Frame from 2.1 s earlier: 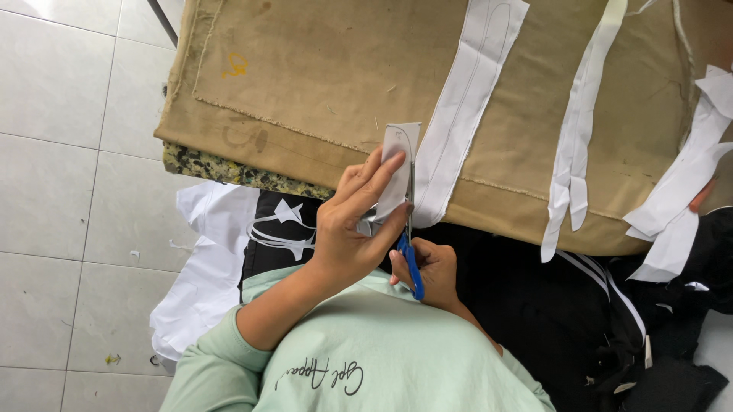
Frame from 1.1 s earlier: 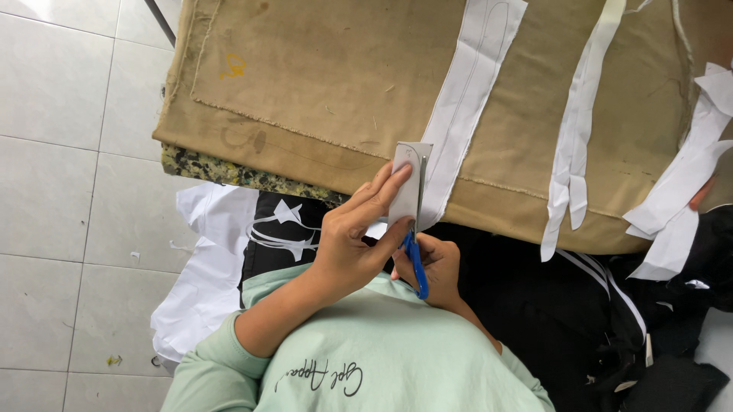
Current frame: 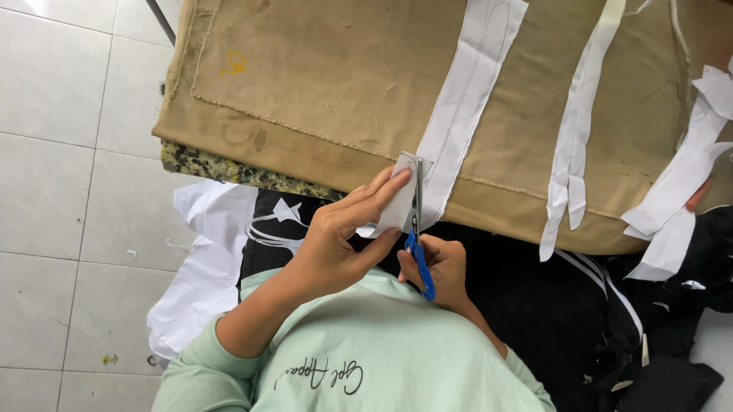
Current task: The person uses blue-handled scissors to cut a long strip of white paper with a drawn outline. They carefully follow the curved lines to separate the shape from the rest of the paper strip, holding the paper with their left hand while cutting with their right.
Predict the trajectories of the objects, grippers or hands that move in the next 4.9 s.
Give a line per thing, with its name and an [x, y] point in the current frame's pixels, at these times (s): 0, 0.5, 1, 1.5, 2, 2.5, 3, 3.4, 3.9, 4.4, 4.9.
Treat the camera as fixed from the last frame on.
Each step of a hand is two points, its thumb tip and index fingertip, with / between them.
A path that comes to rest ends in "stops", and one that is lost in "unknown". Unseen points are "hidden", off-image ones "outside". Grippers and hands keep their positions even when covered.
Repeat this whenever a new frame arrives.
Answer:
blue-handled scissors: [415, 233] [416, 235] [416, 240] [421, 241] [420, 245] [418, 246] [414, 244] [446, 236] [452, 227] [623, 118] outside
narrow white strip with rounded ends: [394, 209] [387, 214] [378, 220] [365, 231] [352, 241] [349, 243] [348, 247] [391, 284] [446, 270] [604, 183] outside
left hand: [395, 230]/[405, 176] [387, 234]/[401, 179] [374, 240]/[394, 188] [358, 246]/[393, 198] [346, 256]/[383, 209] [339, 257]/[383, 208] [337, 260]/[381, 214] [362, 290]/[401, 267] [399, 276]/[408, 215] [413, 264]/[424, 273] [400, 233]/[415, 226]
right hand: [395, 254]/[406, 267] [398, 255]/[408, 271] [399, 259]/[410, 276] [407, 264]/[421, 279] [407, 269]/[425, 283] [408, 270]/[427, 284] [408, 270]/[425, 286] [401, 287]/[409, 256] [423, 295]/[425, 254] [558, 148]/[569, 146] [710, 35]/outside

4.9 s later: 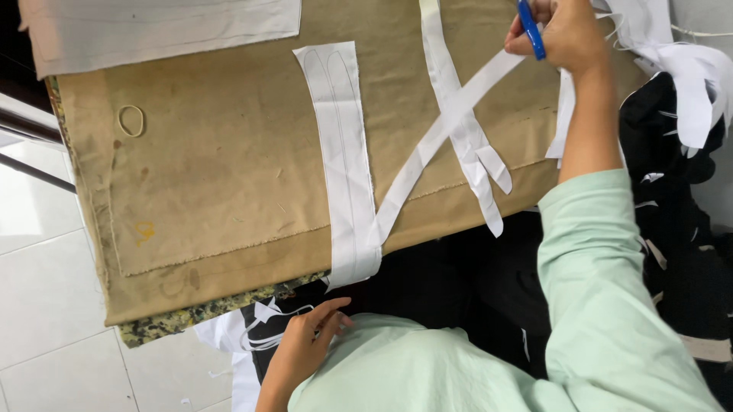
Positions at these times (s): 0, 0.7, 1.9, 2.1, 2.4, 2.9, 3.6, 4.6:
blue-handled scissors: [528, 23] hidden [453, 154] [455, 174] [376, 296] [352, 322] [358, 319] [365, 317]
narrow white strip with rounded ends: [435, 137] hidden [347, 247] stops
wide white strip with two drawn outlines: [347, 164] [368, 176] [330, 185] [289, 193] [260, 200] [285, 209] [289, 211] [293, 208]
left hand: [335, 319]/[350, 303] [353, 297]/[354, 298] [338, 282]/[353, 274] [286, 274]/[291, 255] [257, 272]/[248, 248] [286, 277]/[283, 252] [301, 283]/[303, 265] [309, 282]/[311, 267]

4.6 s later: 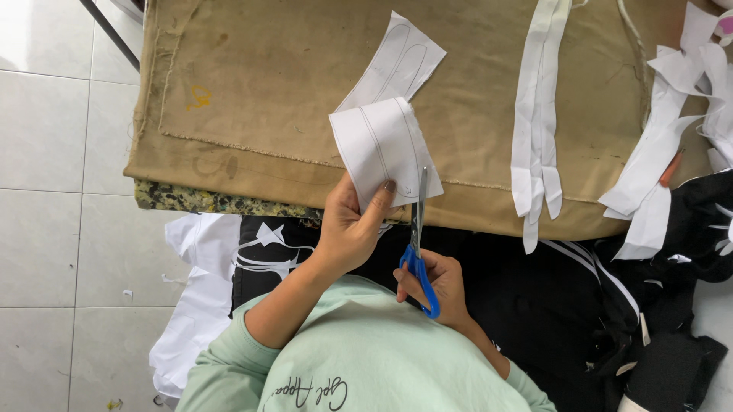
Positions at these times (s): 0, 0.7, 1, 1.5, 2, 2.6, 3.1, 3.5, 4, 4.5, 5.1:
wide white strip with two drawn outlines: [376, 116] [374, 116] [374, 116] [369, 113] [375, 122] [373, 123] [376, 133] [377, 136] [381, 138] [386, 141] [387, 142]
left hand: [386, 186]/[393, 171] [384, 188]/[390, 171] [386, 189]/[392, 170] [387, 173]/[379, 146] [391, 196]/[388, 172] [391, 196]/[389, 175] [395, 205]/[394, 184] [396, 209]/[395, 186] [387, 184]/[392, 184] [392, 195]/[401, 195] [389, 198]/[397, 196]

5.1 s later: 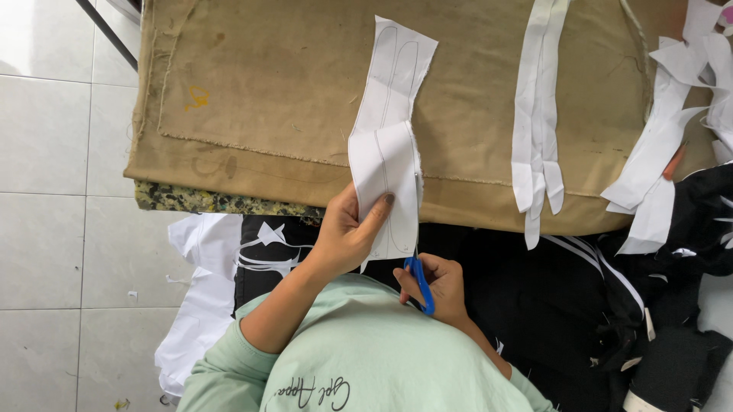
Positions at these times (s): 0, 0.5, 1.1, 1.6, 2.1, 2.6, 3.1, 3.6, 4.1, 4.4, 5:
blue-handled scissors: [416, 251] [421, 250] [411, 248] [421, 255] [418, 253] [427, 285] [429, 279] [425, 272] [412, 248] stops
wide white strip with two drawn outlines: [383, 140] [389, 148] [380, 144] [386, 155] [386, 156] [390, 165] [392, 167] [392, 169] [385, 169] [385, 173] [390, 183]
left hand: [386, 196]/[394, 193] [391, 210]/[400, 204] [394, 181]/[387, 161] [403, 192]/[398, 171] [405, 195]/[402, 172] [402, 208]/[398, 193] [405, 214]/[401, 197] [404, 219]/[401, 199] [416, 182]/[404, 160] [419, 188]/[408, 165] [413, 204]/[408, 183]
right hand: [394, 271]/[405, 285] [397, 265]/[405, 277] [394, 271]/[403, 284] [391, 272]/[402, 277] [393, 270]/[404, 281] [397, 270]/[403, 269] [397, 270]/[405, 271] [395, 271]/[405, 273] [393, 277]/[402, 282] stops

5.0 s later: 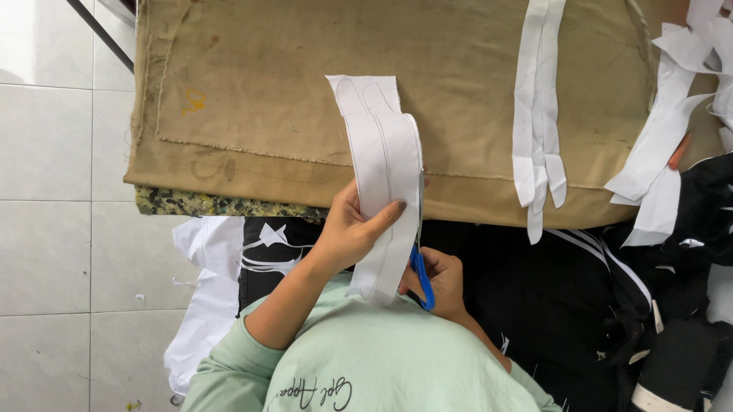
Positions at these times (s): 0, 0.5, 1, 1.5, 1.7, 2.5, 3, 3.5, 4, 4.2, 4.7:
wide white strip with two drawn outlines: [387, 183] [389, 186] [389, 183] [390, 189] [389, 190] [394, 198] [388, 197] [383, 179] [383, 182] [383, 182] [389, 189]
left hand: [411, 203]/[405, 183] [416, 204]/[412, 184] [406, 186]/[401, 174] [403, 193]/[402, 181] [403, 194]/[400, 182] [400, 211]/[403, 196] [401, 207]/[399, 186] [403, 189]/[396, 172] [405, 194]/[400, 175] [403, 194]/[398, 174] [408, 209]/[408, 186]

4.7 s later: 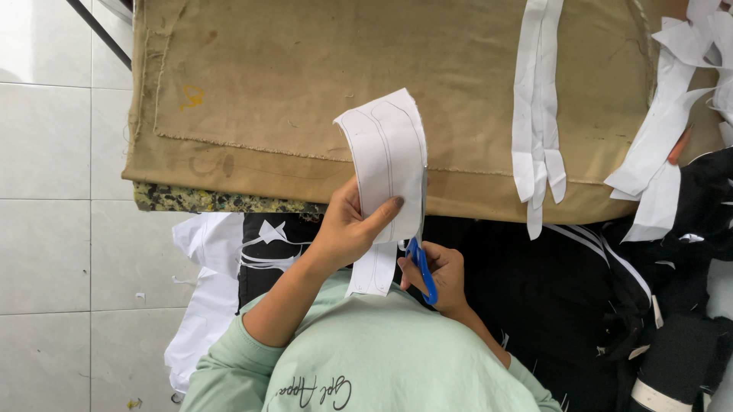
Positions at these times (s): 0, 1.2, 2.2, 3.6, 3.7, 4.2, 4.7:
wide white strip with two drawn outlines: [389, 183] [387, 182] [381, 170] [380, 170] [379, 170] [385, 167] [385, 165]
left hand: [408, 202]/[408, 180] [398, 195]/[400, 173] [398, 188]/[399, 174] [412, 187]/[409, 173] [410, 189]/[409, 173] [397, 208]/[397, 195] [409, 198]/[411, 186]

